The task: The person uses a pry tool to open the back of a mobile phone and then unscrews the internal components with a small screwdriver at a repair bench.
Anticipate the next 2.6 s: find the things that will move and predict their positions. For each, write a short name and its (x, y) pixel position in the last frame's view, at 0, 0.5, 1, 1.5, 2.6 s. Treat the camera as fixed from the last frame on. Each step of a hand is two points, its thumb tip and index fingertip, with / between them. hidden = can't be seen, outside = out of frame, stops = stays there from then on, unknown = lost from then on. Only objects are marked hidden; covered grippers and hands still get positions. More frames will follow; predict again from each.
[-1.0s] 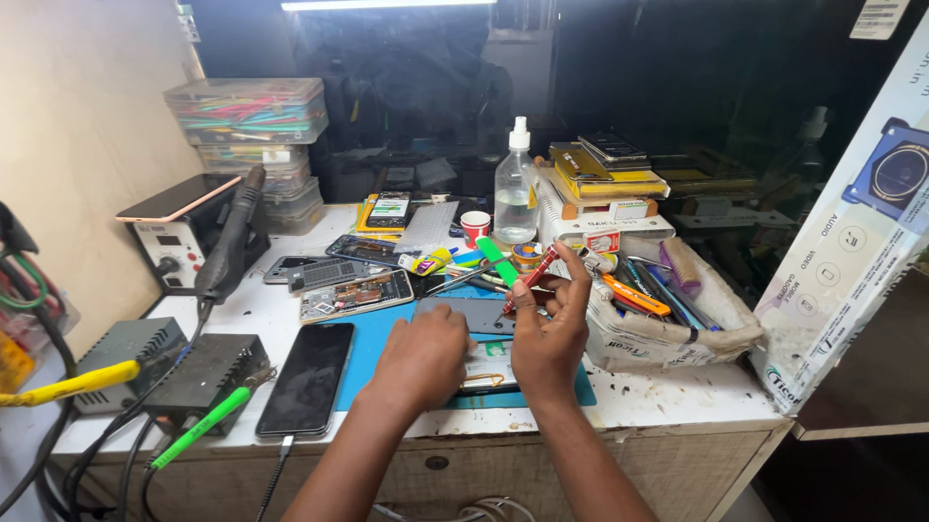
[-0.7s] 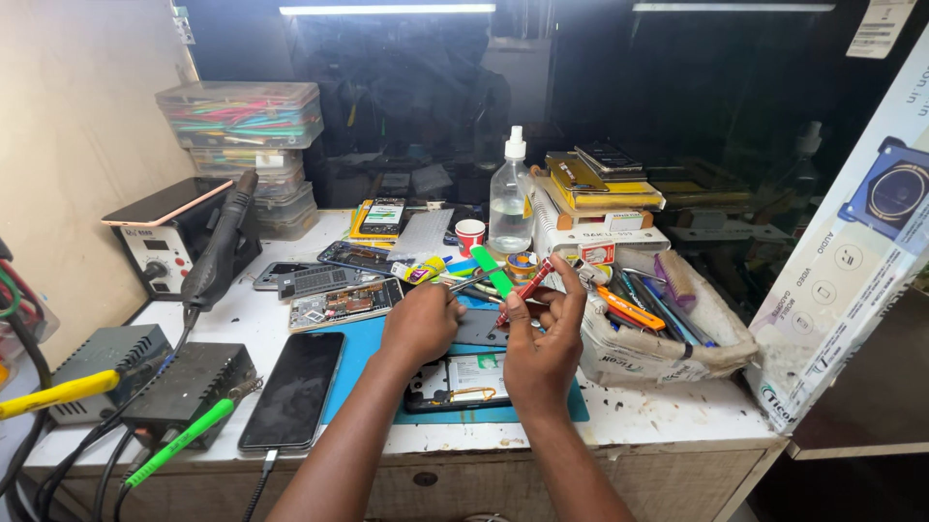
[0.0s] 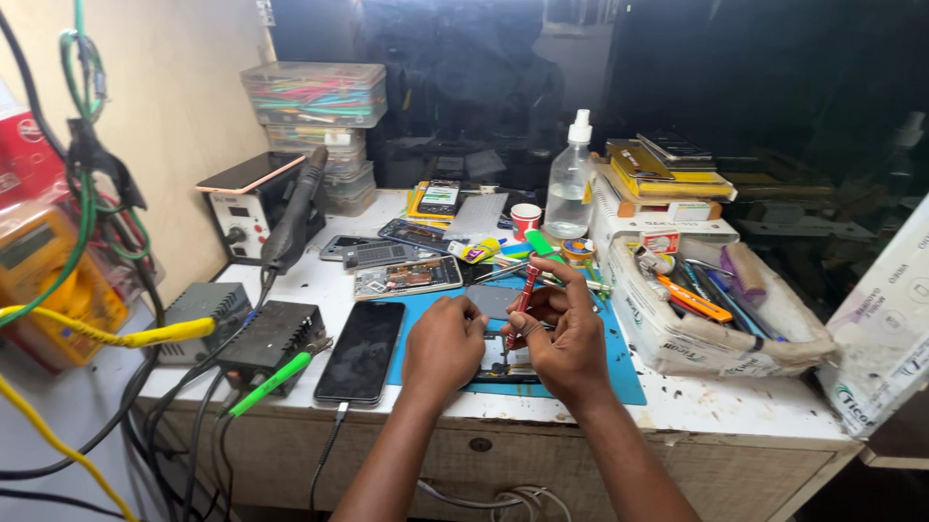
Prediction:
small red screwdriver: (521, 304) (509, 314) (507, 317) (510, 318) (504, 312)
left hand: (483, 320)/(472, 322) (482, 319)/(472, 318) (478, 312)/(471, 314) (498, 385)/(498, 366) (440, 289)/(443, 303)
right hand: (513, 316)/(534, 263) (506, 331)/(514, 275) (511, 338)/(508, 279) (496, 334)/(513, 278) (490, 337)/(504, 277)

